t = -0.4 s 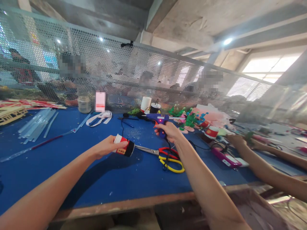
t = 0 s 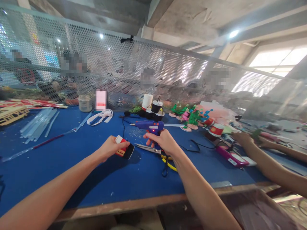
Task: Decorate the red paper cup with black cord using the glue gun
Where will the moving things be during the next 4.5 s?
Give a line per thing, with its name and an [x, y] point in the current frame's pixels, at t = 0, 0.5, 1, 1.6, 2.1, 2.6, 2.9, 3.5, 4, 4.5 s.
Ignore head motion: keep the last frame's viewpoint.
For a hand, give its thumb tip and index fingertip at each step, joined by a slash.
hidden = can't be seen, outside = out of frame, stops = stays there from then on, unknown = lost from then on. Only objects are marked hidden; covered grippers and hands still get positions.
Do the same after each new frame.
blue glue gun: [152, 127] [148, 139] [147, 142] [147, 143] [148, 141] [150, 139] [151, 139] [150, 141] [147, 145] [148, 145]
right hand: [145, 134]/[145, 135] [144, 146]/[150, 152] [145, 149]/[151, 155] [146, 150]/[152, 156] [146, 148]/[154, 154] [147, 146]/[153, 153] [147, 146]/[153, 153] [148, 148]/[153, 154] [147, 153]/[155, 159] [148, 152]/[155, 158]

